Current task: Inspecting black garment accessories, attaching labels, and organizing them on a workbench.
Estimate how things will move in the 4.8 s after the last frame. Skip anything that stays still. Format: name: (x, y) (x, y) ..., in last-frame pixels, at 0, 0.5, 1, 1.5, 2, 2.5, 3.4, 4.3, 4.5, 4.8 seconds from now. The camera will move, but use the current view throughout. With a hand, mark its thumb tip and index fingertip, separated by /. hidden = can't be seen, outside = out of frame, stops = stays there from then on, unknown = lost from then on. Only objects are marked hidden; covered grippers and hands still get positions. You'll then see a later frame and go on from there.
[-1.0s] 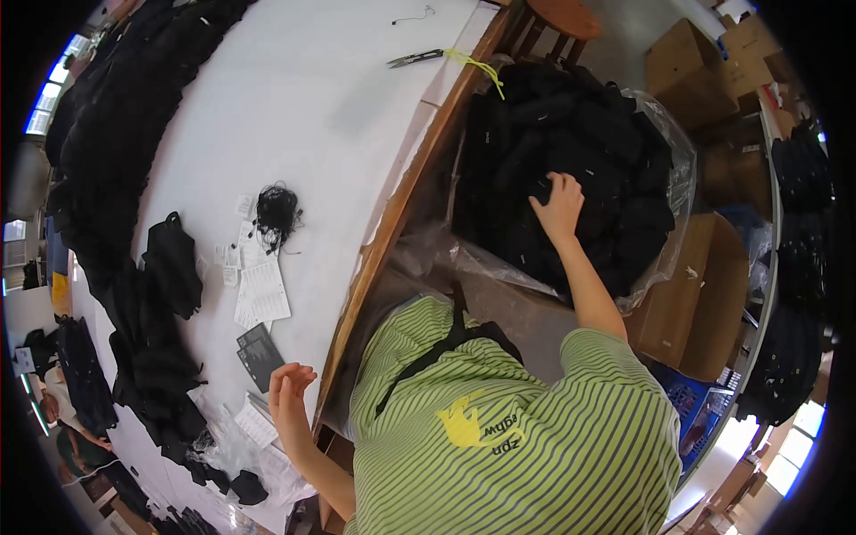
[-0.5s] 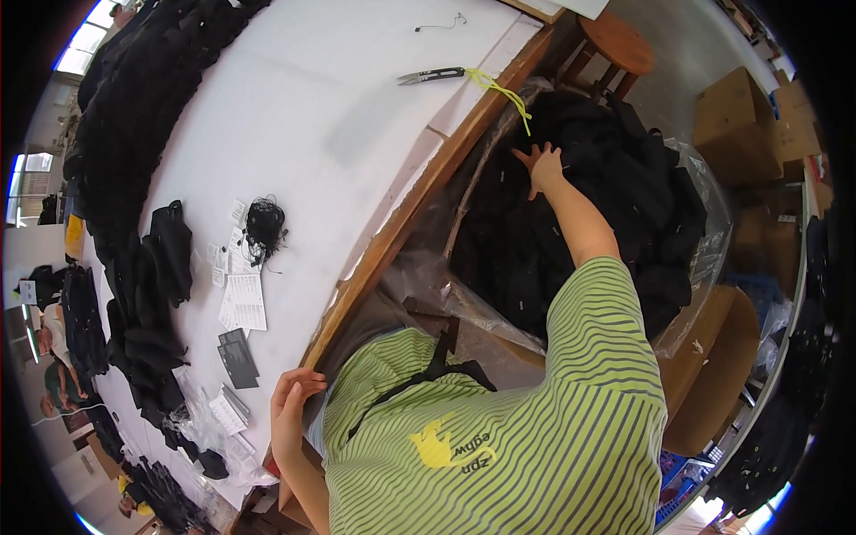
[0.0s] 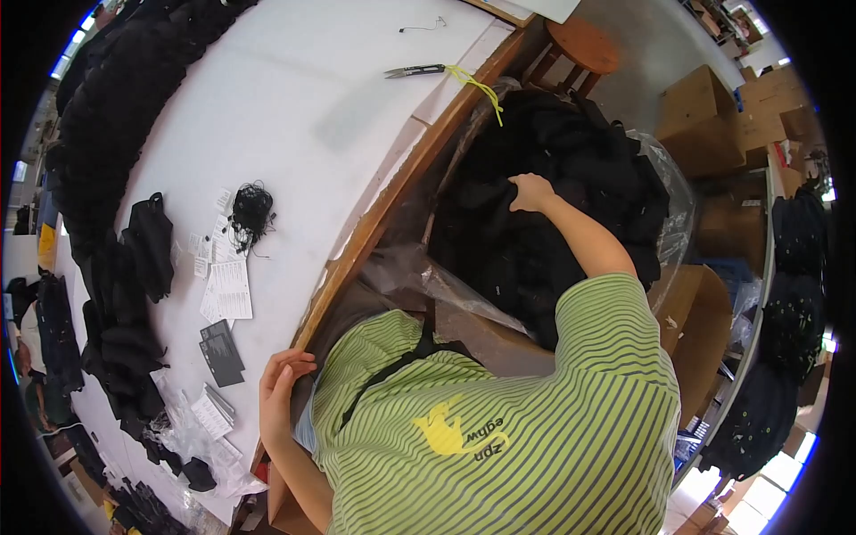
bunch of black fabric pouches: (492, 198) (487, 143) (125, 330) (146, 355) stops
black zippered pouch with logo: (198, 475) (198, 475) (198, 475) (198, 475) (198, 475) (183, 454) (196, 422) (182, 429) (179, 435) (190, 433)
left hand: (288, 366)/(299, 352) (223, 344)/(229, 337) (233, 360)/(220, 356) (203, 436)/(194, 438) (212, 464)/(196, 467) (176, 493)/(170, 484) (205, 445)/(185, 435) (212, 439)/(194, 449) (200, 440)/(177, 445) (203, 479)/(191, 460)
right hand: (516, 209)/(510, 181) (543, 156)/(542, 106) (136, 313)/(91, 314) (188, 324)/(150, 333) (251, 314)/(244, 314) (204, 385)/(184, 365) (172, 345)/(179, 360) (197, 398)/(169, 390) (198, 403)/(169, 393) (201, 406)/(174, 397)

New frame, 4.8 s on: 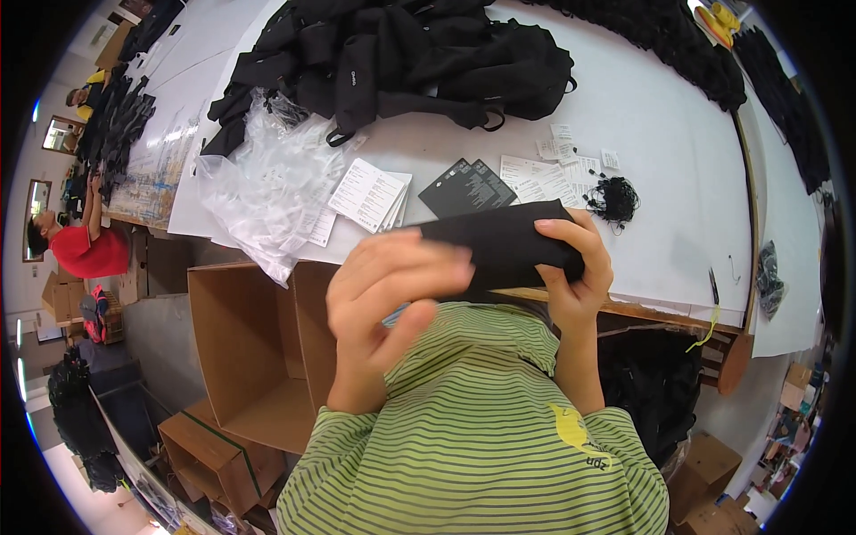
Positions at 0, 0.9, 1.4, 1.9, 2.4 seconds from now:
black zippered pouch with logo: (484, 249) (498, 211) (508, 210) (473, 236) (481, 228)
left hand: (467, 317)/(468, 275) (496, 286)/(479, 197) (418, 216)/(392, 158) (418, 206)/(432, 199) (438, 253)/(426, 187)
right hand: (525, 256)/(539, 222) (536, 229)/(559, 201) (543, 225)/(562, 197) (554, 199)/(540, 200) (572, 200)/(558, 202)

